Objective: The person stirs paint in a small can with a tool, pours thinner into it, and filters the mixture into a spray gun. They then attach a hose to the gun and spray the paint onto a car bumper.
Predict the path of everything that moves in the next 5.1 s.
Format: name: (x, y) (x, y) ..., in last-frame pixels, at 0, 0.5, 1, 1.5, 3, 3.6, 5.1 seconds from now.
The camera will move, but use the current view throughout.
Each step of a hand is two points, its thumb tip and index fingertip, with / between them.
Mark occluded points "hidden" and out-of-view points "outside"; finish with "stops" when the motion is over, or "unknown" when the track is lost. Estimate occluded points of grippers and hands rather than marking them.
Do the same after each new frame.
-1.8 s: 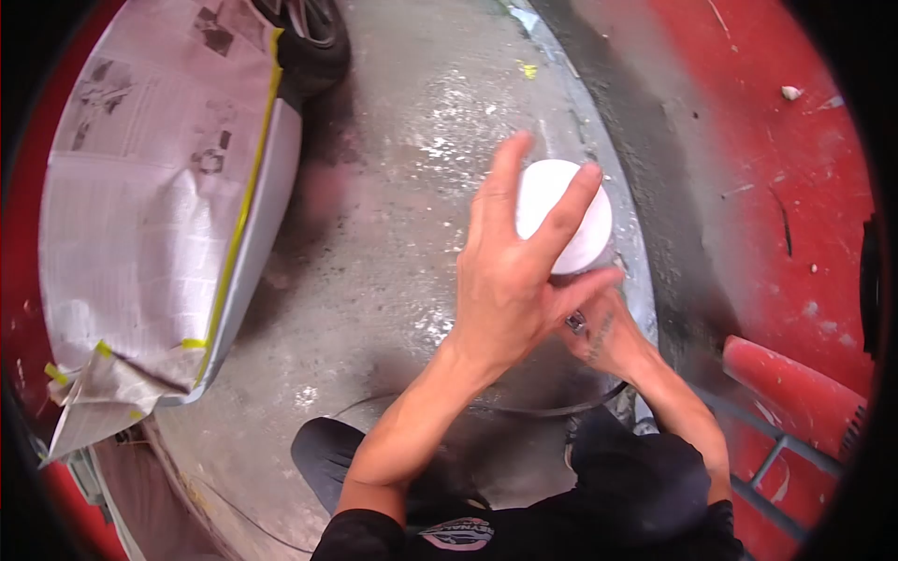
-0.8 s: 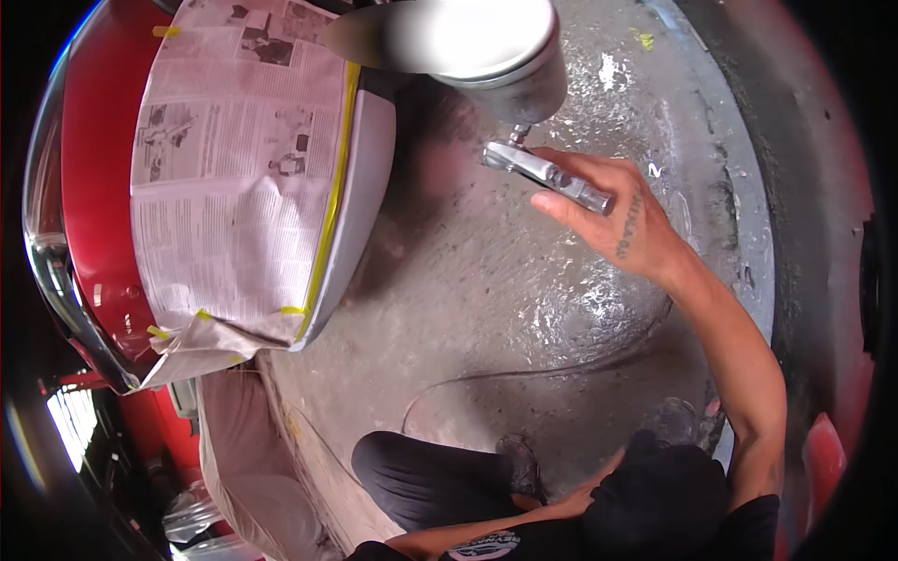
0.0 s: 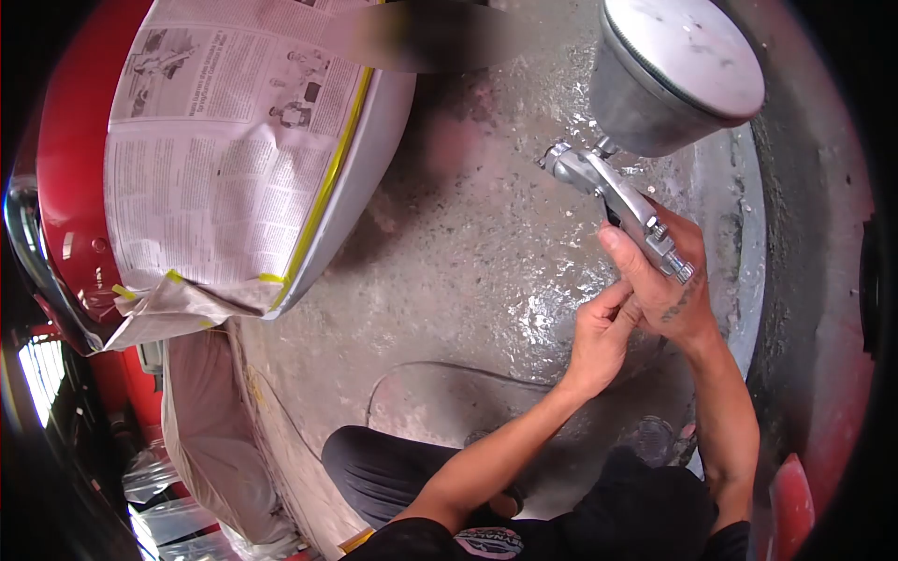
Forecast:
silver spray gun with paint cup: (615, 151) (557, 210) (563, 193) (613, 125) outside outside outside
long dark air hose: (526, 383) (533, 392) (525, 396) (550, 382) (576, 376) (560, 282) (672, 250)
left hand: (643, 295)/(654, 285) (638, 316)/(648, 315) (636, 310)/(647, 308) (617, 371)/(629, 352) (551, 387)/(557, 376) (460, 283)/(457, 275) (573, 294)/(572, 293)
right hand: (605, 237)/(610, 184) (587, 298)/(576, 239) (588, 282)/(582, 226) (613, 215)/(614, 156) (612, 8)/outside outside (621, 26)/(603, 11)

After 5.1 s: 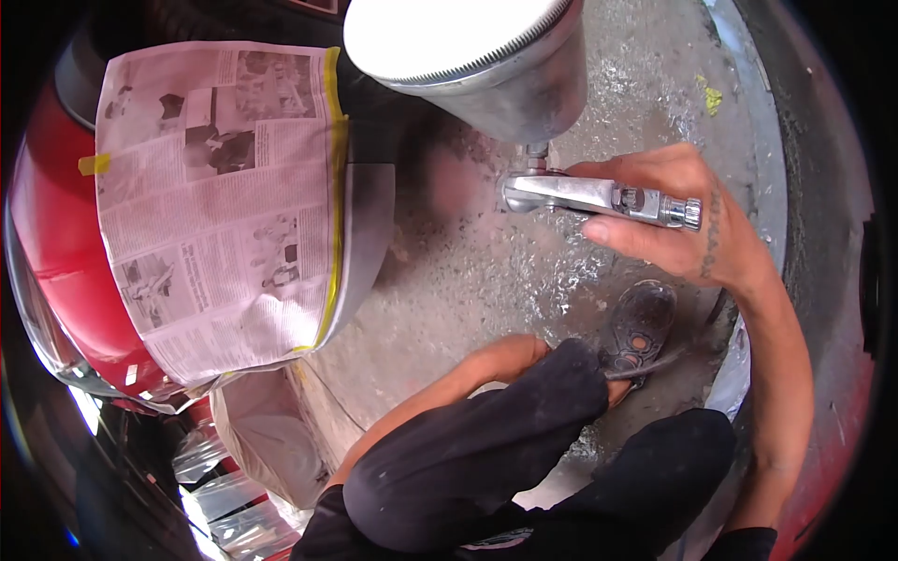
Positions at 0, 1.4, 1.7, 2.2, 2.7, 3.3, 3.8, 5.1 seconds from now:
silver spray gun with paint cup: (537, 151) (476, 279) (430, 406) (531, 339) (547, 286) (537, 241) (523, 267) (383, 443)
long dark air hose: (629, 372) (652, 362) (638, 353) (515, 397) (521, 433) (517, 440) (513, 443) (567, 435)
left hand: (545, 376)/(549, 367) (548, 363)/(546, 357) (513, 374)/(516, 361) (486, 434)/(488, 421) (523, 451)/(524, 438) (533, 453)/(535, 439) (527, 454)/(529, 441) (513, 470)/(515, 463)
right hand: (590, 228)/(578, 176) (515, 373)/(511, 298) (493, 464)/(472, 425) (546, 395)/(546, 352) (556, 334)/(556, 298) (546, 287)/(545, 250) (536, 312)/(533, 280) (416, 474)/(404, 458)

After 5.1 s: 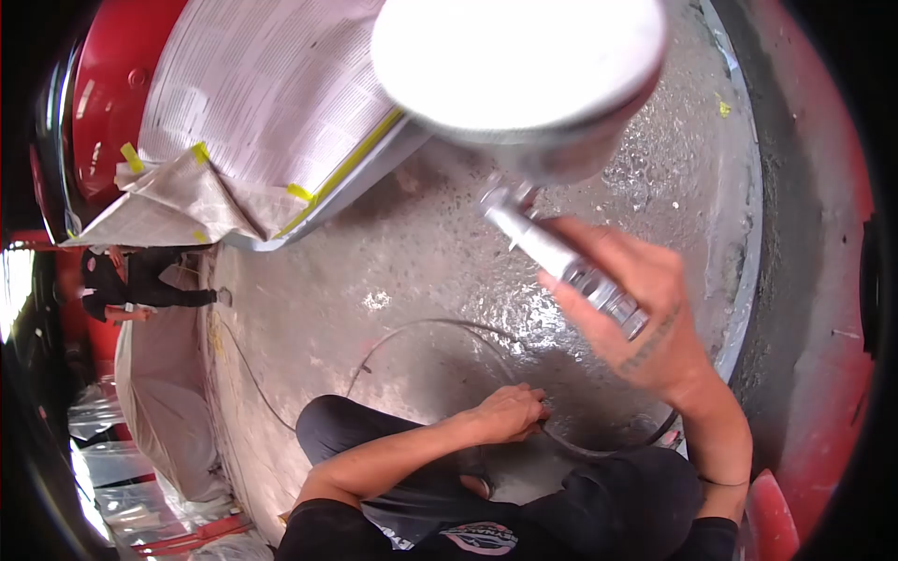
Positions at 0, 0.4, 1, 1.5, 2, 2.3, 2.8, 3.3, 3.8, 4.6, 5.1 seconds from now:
silver spray gun with paint cup: (533, 185) (631, 136) (587, 184) (573, 222) (540, 164) (363, 272) (395, 283) (386, 313) (365, 317) (384, 316) (270, 323)
long dark air hose: (544, 429) (517, 360) (475, 347) stops
left hand: (534, 427)/(537, 417) (559, 409)/(568, 391) (539, 327)/(536, 297) (565, 345)/(585, 332) (505, 410)/(520, 397) (480, 439)/(491, 433) (371, 386)/(348, 370) (355, 441)/(343, 422) (338, 515)/(336, 518) (345, 522)/(345, 511) (317, 531)/(317, 523)
right hand: (563, 272)/(565, 216) (601, 247)/(613, 193) (571, 294)/(587, 242) (582, 335)/(585, 303) (524, 289)/(546, 275) (397, 375)/(376, 326) (439, 380)/(435, 360) (423, 380)/(453, 367) (369, 396)/(373, 366) (383, 376)/(404, 378) (292, 381)/(281, 357)

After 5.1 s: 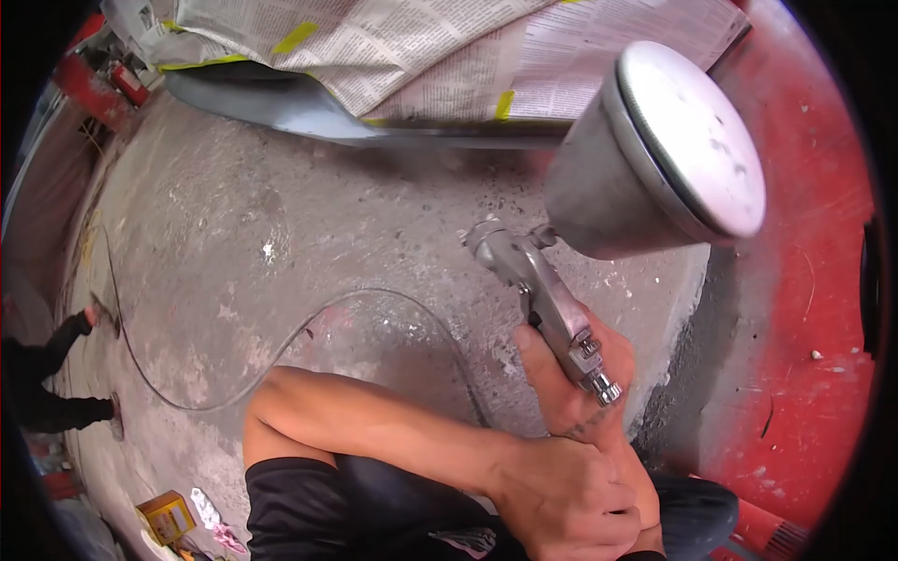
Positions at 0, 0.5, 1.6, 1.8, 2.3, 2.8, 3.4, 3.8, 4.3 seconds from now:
silver spray gun with paint cup: (558, 236) (721, 303) (755, 289) (732, 286) (706, 288) (684, 289) (679, 290) (716, 269) (739, 250)
long dark air hose: (449, 337) (449, 337) (449, 337) (449, 337) (449, 337) (485, 436) (487, 440) (517, 413) (477, 401)
left hand: (601, 543)/(606, 530) (601, 520)/(619, 504) (625, 476)/(635, 462) (616, 471)/(615, 456) (646, 361)/(647, 348) (652, 356)/(645, 367) (653, 354)/(648, 367) (689, 340)/(688, 349) (613, 416)/(610, 405)
right hand: (524, 334)/(546, 291) (675, 325)/(667, 336) (723, 314)/(714, 323) (717, 325)/(711, 323) (691, 323)/(685, 313) (681, 322)/(673, 322) (684, 325)/(676, 318) (717, 305)/(709, 307) (737, 276)/(725, 277)

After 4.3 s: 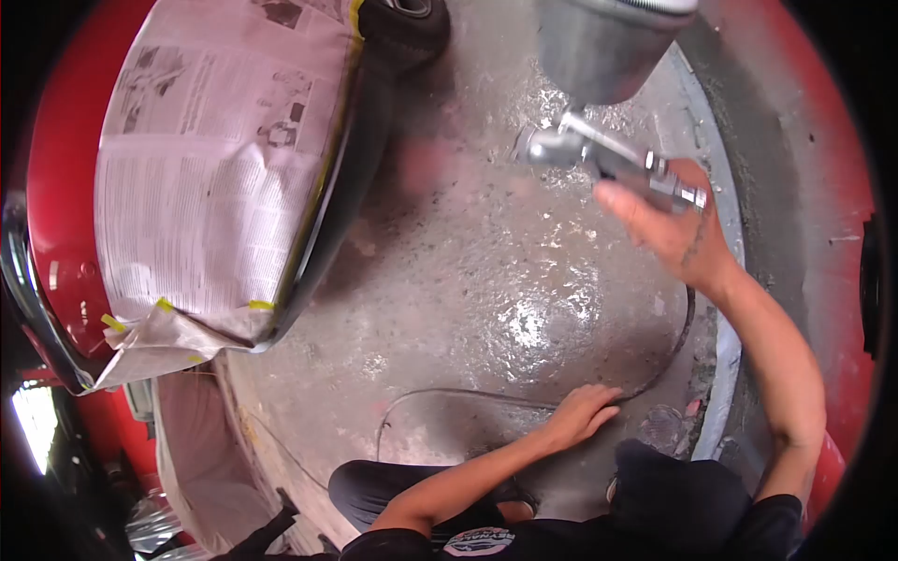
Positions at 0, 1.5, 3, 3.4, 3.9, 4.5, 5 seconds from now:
silver spray gun with paint cup: (584, 118) (568, 21) (563, 98) (550, 104) (529, 162) (513, 185) (515, 157)
long dark air hose: (540, 404) (521, 385) (508, 474) (508, 478) (499, 495) (486, 503) (482, 492)
left hand: (615, 412)/(619, 391) (600, 364)/(599, 348) (548, 420)/(547, 426) (552, 421)/(552, 429) (545, 424)/(542, 437) (530, 432)/(525, 449) (527, 423)/(522, 440)
right hand: (603, 185)/(608, 184) (572, 52)/(586, 72) (565, 124)/(556, 120) (553, 134)/(550, 131) (550, 206)/(537, 194) (531, 232)/(517, 214) (530, 206)/(519, 190)

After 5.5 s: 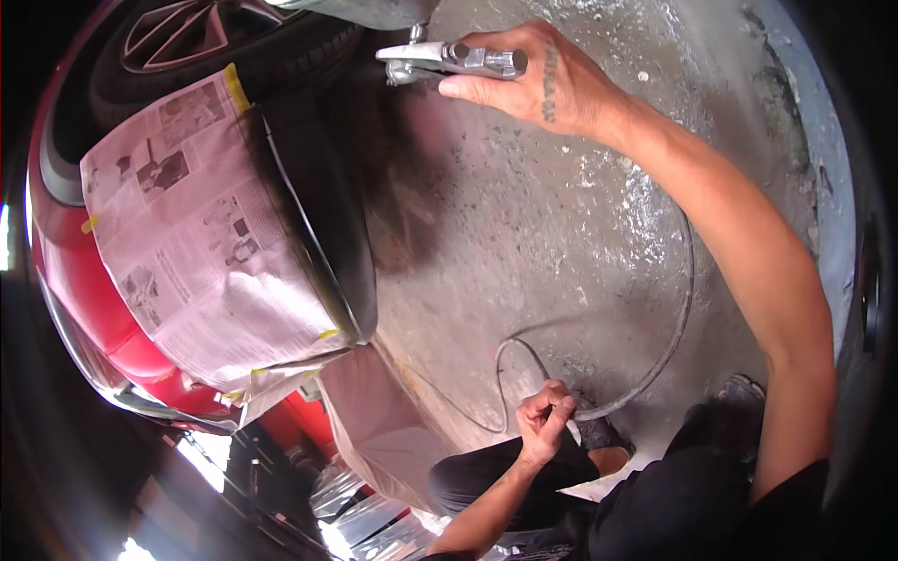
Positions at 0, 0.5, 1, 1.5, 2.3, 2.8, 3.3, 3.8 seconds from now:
silver spray gun with paint cup: (421, 42) (199, 34) (235, 5) (205, 1) outside outside (188, 30) (104, 179)
long dark air hose: (589, 414) (562, 354) (562, 358) (466, 143) (503, 28) (518, 40) (526, 115) (531, 449)
left hand: (571, 397)/(566, 411) (536, 376)/(530, 352) (527, 373)/(524, 350) (428, 189)/(443, 175) (479, 55)/(485, 58) (496, 64)/(503, 62) (504, 138)/(504, 123) (510, 445)/(520, 428)
right hand: (447, 93)/(452, 51) (227, 60)/(274, 9) (261, 25)/outside (198, 6)/outside outside outside (188, 7)/(177, 12) (101, 241)/(106, 179)

